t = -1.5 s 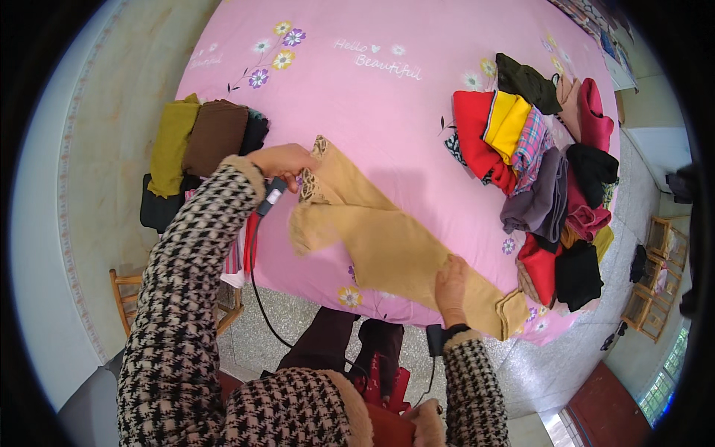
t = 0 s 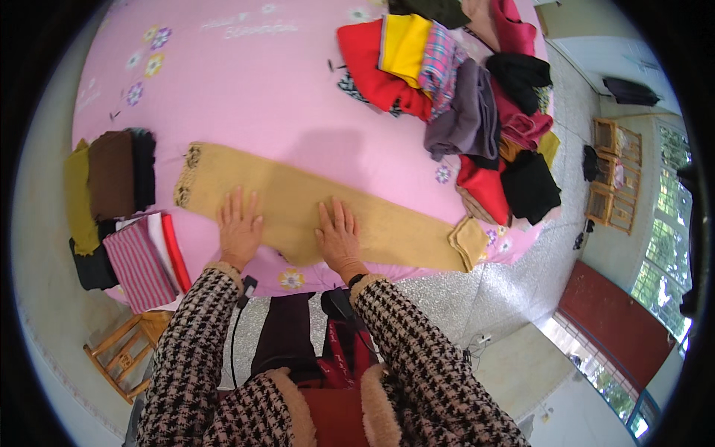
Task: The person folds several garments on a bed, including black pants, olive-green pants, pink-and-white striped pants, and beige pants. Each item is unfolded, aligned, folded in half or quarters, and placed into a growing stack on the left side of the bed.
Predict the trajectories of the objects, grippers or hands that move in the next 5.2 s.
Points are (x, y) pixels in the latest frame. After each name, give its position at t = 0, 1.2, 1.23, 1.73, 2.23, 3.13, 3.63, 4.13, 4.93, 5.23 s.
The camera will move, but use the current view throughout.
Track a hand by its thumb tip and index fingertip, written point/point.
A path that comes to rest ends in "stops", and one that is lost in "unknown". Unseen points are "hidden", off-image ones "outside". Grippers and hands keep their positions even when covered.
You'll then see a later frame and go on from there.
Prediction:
beige pants: (322, 212) (294, 211) (291, 211) (271, 204) (319, 217) (337, 221) (295, 213) (292, 205) (291, 209) (273, 234)
left hand: (256, 216)/(252, 189) (205, 212)/(185, 201) (198, 208)/(175, 199) (190, 193)/(193, 185) (293, 249)/(292, 222) (333, 229)/(342, 203) (337, 250)/(334, 230) (325, 262)/(328, 253) (292, 214)/(282, 199) (340, 262)/(332, 233)
right hand: (322, 231)/(329, 204) (329, 233)/(331, 222) (320, 231)/(322, 217) (275, 229)/(279, 202) (342, 237)/(345, 220) (399, 246)/(394, 239) (295, 219)/(299, 227) (278, 216)/(277, 206) (304, 207)/(309, 183) (351, 194)/(324, 189)

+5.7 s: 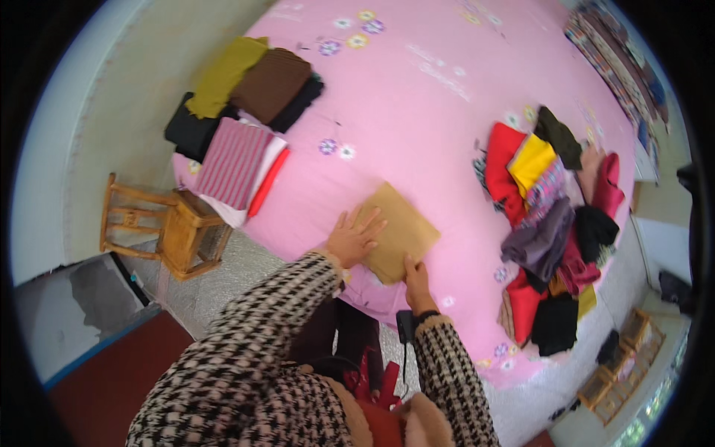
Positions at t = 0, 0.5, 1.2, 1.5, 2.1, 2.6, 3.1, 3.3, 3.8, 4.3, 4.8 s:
beige pants: (393, 232) (373, 233) (155, 135) (147, 69) (204, 51) (222, 57) stops
left hand: (374, 243)/(384, 220) (351, 241)/(366, 258) (204, 149)/(217, 134) (188, 81)/(204, 71) (257, 85)/(254, 63) (248, 81)/(245, 59) (234, 112)/(231, 98) (228, 132)/(226, 125) (275, 242)/(274, 241) (294, 224)/(295, 227) (321, 255)/(320, 253)
right hand: (409, 254)/(407, 256) (391, 243)/(385, 239) (340, 221)/(340, 223) (389, 256)/(386, 258) (393, 300)/(390, 301) (373, 307)/(370, 309) (396, 313)/(389, 314) (410, 312)/(402, 315) (438, 340)/(435, 342) (438, 356)/(430, 356) (479, 362)/(475, 359)

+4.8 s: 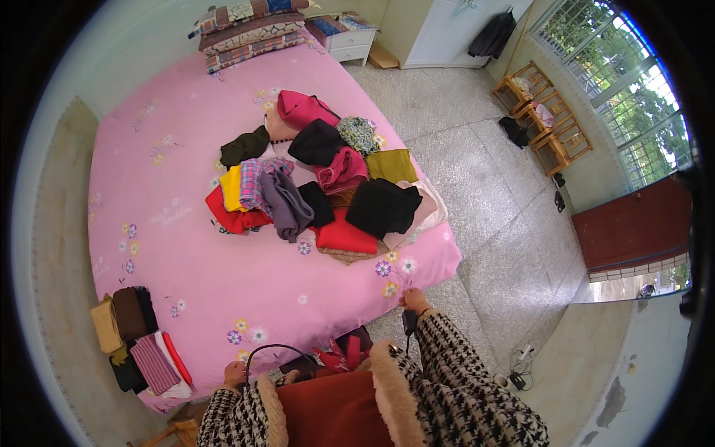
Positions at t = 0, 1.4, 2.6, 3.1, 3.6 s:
pale pink garment: (419, 213) (409, 185) (307, 194) (247, 257) (244, 254)
left hand: (244, 363)/(245, 363) (262, 350)/(266, 351) (264, 251)/(276, 247) (247, 207)/(255, 226) (240, 185)/(243, 208)
right hand: (403, 290)/(400, 293) (416, 178)/(425, 186) (360, 139)/(363, 153) (320, 190)/(329, 199) (266, 244)/(277, 237)

